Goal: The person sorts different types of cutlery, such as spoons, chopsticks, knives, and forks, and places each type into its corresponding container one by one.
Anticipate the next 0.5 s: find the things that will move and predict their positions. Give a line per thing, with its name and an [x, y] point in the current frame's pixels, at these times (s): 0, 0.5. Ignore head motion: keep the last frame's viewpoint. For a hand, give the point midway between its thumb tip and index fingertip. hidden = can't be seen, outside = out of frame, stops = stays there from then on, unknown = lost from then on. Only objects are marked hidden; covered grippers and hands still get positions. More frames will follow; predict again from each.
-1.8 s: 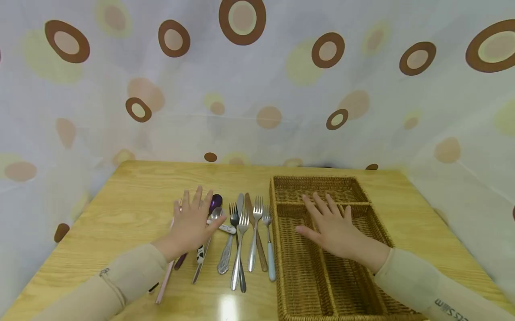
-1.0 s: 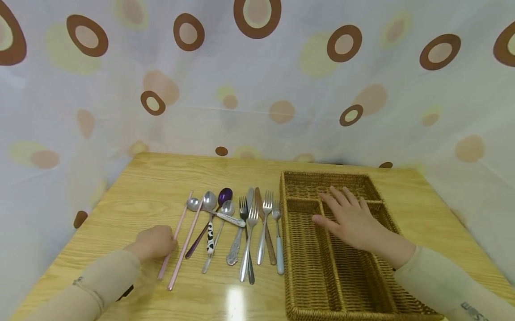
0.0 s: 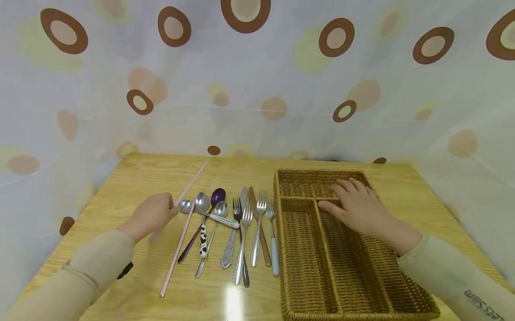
pink chopstick: [180, 199] [212, 187]
left hand: [184, 210] [217, 195]

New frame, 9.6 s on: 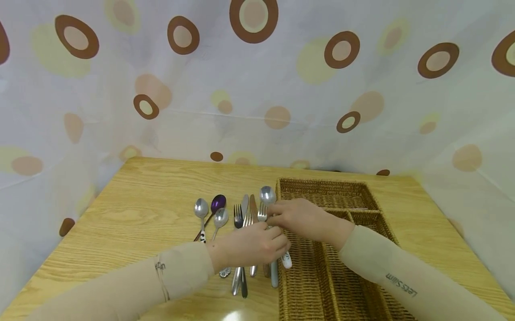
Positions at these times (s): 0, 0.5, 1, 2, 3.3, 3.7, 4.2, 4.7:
white-handled spoon: [276, 227] [291, 222] [352, 238] [378, 262] stops
cow-print handled spoon: [202, 230] [202, 230] [202, 230] [204, 230] [223, 223] [236, 228] [263, 239] [278, 243]
left hand: [286, 239] [281, 230] [217, 238] [213, 244] [226, 240] [237, 243] [262, 256] [276, 260]
right hand: [278, 222] [298, 220] [351, 235] [380, 260] [352, 216] [315, 215] [283, 221] [290, 233]

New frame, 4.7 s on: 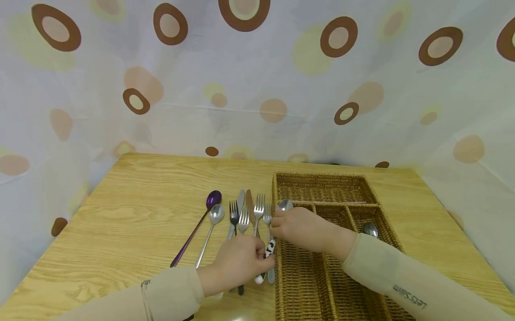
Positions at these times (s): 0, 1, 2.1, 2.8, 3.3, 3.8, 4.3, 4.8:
cow-print handled spoon: [273, 241] [310, 224] [381, 263] [372, 251] stops
long silver spoon: [205, 243] [205, 243] [205, 243] [204, 242] [204, 240] [210, 239] [211, 230] [216, 230]
left hand: [271, 258] [218, 246] [202, 265] [206, 260] [207, 253] [218, 244] [219, 234] [226, 233]
right hand: [286, 230] [314, 222] [379, 250] [370, 241] [372, 236] [367, 227] [353, 214] [331, 211]

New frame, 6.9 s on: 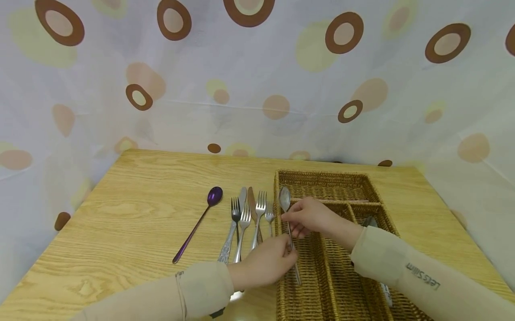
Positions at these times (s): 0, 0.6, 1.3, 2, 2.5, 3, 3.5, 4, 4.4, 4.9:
long silver spoon: [290, 235] [329, 231] [365, 242] [381, 254] [381, 261] [380, 267] [382, 271] stops
long purple spoon: [197, 225] [197, 225] [197, 225] [199, 225] [201, 225] [204, 224] [210, 224] [217, 221] [232, 222] [252, 222]
left hand: [299, 251] [236, 233] [197, 240] [198, 240] [202, 238] [208, 237] [217, 236] [227, 234] [241, 236] [261, 237]
right hand: [288, 219] [322, 214] [363, 229] [376, 237] unknown

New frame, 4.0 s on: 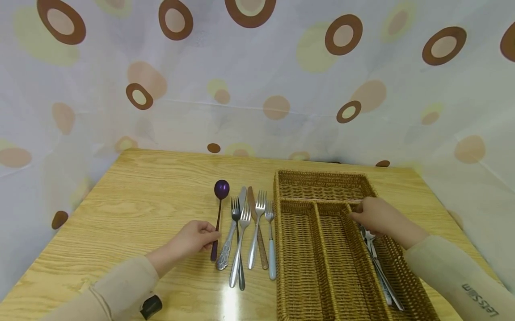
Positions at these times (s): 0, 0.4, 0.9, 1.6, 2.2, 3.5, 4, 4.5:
long purple spoon: [218, 220] [233, 221] [253, 221] [288, 223] [304, 227] [379, 260] [380, 266] [381, 272]
left hand: [227, 234] [242, 236] [262, 236] [296, 238] [309, 243] [243, 253] [242, 251] [246, 243]
right hand: [354, 220] [348, 215] [331, 209] [305, 203] [302, 206] [371, 238] unknown

